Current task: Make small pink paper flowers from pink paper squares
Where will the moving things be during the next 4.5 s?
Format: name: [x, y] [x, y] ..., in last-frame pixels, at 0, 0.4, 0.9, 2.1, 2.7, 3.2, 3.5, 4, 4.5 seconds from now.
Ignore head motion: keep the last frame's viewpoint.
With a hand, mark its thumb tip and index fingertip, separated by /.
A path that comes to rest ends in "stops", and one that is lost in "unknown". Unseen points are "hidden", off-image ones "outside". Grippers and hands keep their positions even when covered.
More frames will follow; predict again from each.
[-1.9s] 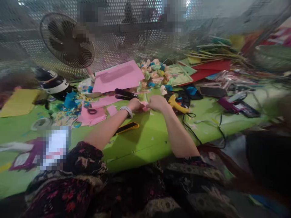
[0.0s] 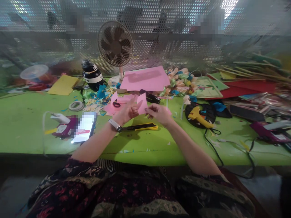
small pink paper piece: [142, 104] [129, 109] [125, 107] [127, 109] [125, 109] [127, 110] [129, 110] [128, 108] [129, 106]
left hand: [138, 97]/[141, 102] [136, 104]/[137, 104] [139, 110]/[143, 111] [142, 112]/[145, 114] [141, 112]/[145, 113] [143, 114]/[145, 115] [143, 115]/[144, 118] [142, 115]/[142, 117] [138, 114]/[138, 116]
right hand: [142, 109]/[147, 112] [143, 115]/[138, 109] [141, 111]/[144, 112] [141, 110]/[144, 112] [143, 109]/[144, 112] [142, 109]/[146, 113] [144, 108]/[147, 112] [141, 114]/[146, 118] [144, 110]/[149, 115]

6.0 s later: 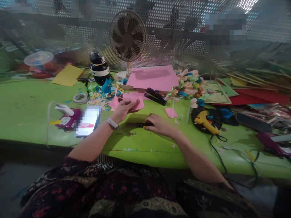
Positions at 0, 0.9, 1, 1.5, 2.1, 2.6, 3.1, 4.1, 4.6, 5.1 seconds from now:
small pink paper piece: [138, 104] [135, 102] [136, 102] [135, 102] [138, 104] [138, 104] [139, 106] [160, 108] [169, 110] [170, 110]
yellow and black utility knife: [145, 125] [158, 106] [158, 106] [158, 107] [156, 108] [155, 108] [153, 111] [147, 126] stops
left hand: [139, 101]/[131, 107] [136, 98]/[130, 105] [136, 99]/[130, 105] [136, 99]/[131, 105] [140, 102]/[137, 106] [139, 102]/[136, 106] [140, 103]/[137, 108] [161, 110]/[157, 110] [171, 111]/[169, 110] [169, 109]/[170, 109]
right hand: [145, 127]/[145, 125] [160, 110]/[156, 103] [160, 109]/[155, 103] [161, 110]/[155, 104] [160, 110]/[153, 104] [159, 111]/[152, 106] [156, 112]/[150, 108] [173, 111]/[176, 114] [172, 115]/[174, 117] [175, 114]/[176, 116]

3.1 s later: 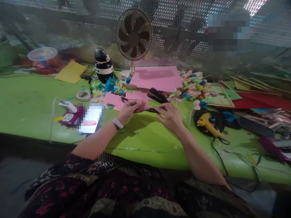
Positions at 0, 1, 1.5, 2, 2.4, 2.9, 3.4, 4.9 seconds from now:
small pink paper piece: [143, 105] [164, 109] [172, 111] [173, 111] hidden hidden hidden hidden
yellow and black utility knife: [156, 111] [152, 126] stops
long pink paper strip: [113, 100] [113, 100] [113, 100] [113, 100] [113, 100] [113, 100] [113, 100] [145, 69]
stack of small pink paper squares: hidden [173, 113] [176, 114] [177, 114] [179, 113] [179, 115] stops
left hand: [145, 103]/[140, 107] [165, 110]/[160, 111] [174, 112]/[172, 111] [171, 110]/[173, 110] [176, 115]/[178, 115] [174, 114]/[173, 115] [174, 111]/[172, 110] [142, 64]/[141, 68]
right hand: [159, 113]/[153, 108] [176, 112]/[178, 115] [174, 116]/[177, 118] [177, 115]/[178, 117] [180, 113]/[180, 117] [180, 111]/[180, 115] [182, 111]/[179, 113] unknown

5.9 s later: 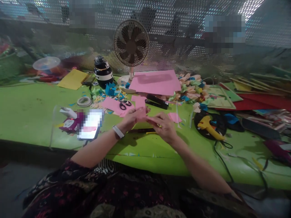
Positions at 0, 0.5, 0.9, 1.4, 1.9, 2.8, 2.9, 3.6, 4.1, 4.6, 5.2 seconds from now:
long pink paper strip: [140, 108] [148, 117] [148, 118] [149, 121] [149, 122] [151, 120] [152, 119] [153, 113] [151, 109] [150, 107] [148, 109]
left hand: [145, 108]/[146, 109] [152, 122]/[153, 118] [154, 123]/[153, 122] [154, 121]/[154, 125] [153, 120]/[153, 124] [155, 124]/[152, 124] [154, 127]/[152, 126] [154, 122]/[152, 122] [154, 118]/[151, 122] [151, 117]/[150, 119] [151, 115]/[148, 119]
right hand: [147, 122]/[144, 119] [148, 117]/[150, 118] [149, 116]/[153, 107] [152, 114]/[150, 110] [151, 114]/[150, 111] [155, 111]/[156, 111] [157, 110]/[158, 110] [154, 112]/[157, 115] [153, 114]/[155, 117] [151, 115]/[153, 118] [149, 117]/[152, 120]

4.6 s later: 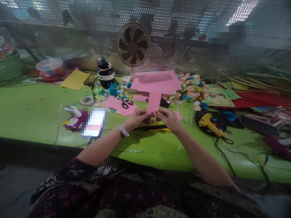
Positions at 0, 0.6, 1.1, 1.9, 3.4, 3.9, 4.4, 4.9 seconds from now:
yellow and black utility knife: [154, 128] [154, 128] [154, 128] [154, 128] [162, 111] [159, 114] stops
long pink paper strip: [154, 104] [153, 106] [153, 104] [146, 105] [140, 100] [142, 103] stops
left hand: [155, 114]/[153, 117] [155, 113]/[151, 117] [155, 112]/[151, 117] [149, 104]/[145, 108] [142, 99]/[140, 103] [146, 102]/[141, 107] stops
right hand: [155, 112]/[156, 116] [153, 114]/[155, 117] [154, 114]/[156, 118] [153, 116]/[155, 119] [163, 114]/[157, 107] [159, 116]/[153, 110] [159, 116]/[153, 110] [158, 117]/[152, 112]

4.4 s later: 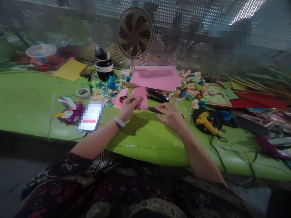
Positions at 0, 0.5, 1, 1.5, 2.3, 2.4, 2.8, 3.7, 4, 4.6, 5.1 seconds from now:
yellow and black utility knife: [156, 110] [156, 111] [154, 112] [153, 112] [146, 120] [145, 120] [153, 121] stops
long pink paper strip: [141, 98] [141, 98] [141, 98] [141, 99] [140, 98] [141, 98] [151, 110] [150, 111] [150, 112] [145, 109] [148, 109]
left hand: [144, 97]/[138, 102] [144, 96]/[139, 102] [144, 97]/[138, 102] [144, 97]/[138, 103] [143, 96]/[139, 100] [144, 97]/[140, 101] [154, 109]/[149, 112] [150, 105]/[147, 104] [147, 106]/[147, 105] [148, 102]/[143, 107] [149, 106]/[147, 107]
right hand: [157, 113]/[151, 106] [156, 113]/[150, 107] [155, 114]/[149, 108] [154, 114]/[148, 109] [146, 122]/[141, 118] [146, 122]/[142, 118] [157, 106]/[157, 108] [153, 108]/[157, 112] [153, 108]/[157, 112] [153, 115]/[146, 112] [154, 107]/[154, 110]

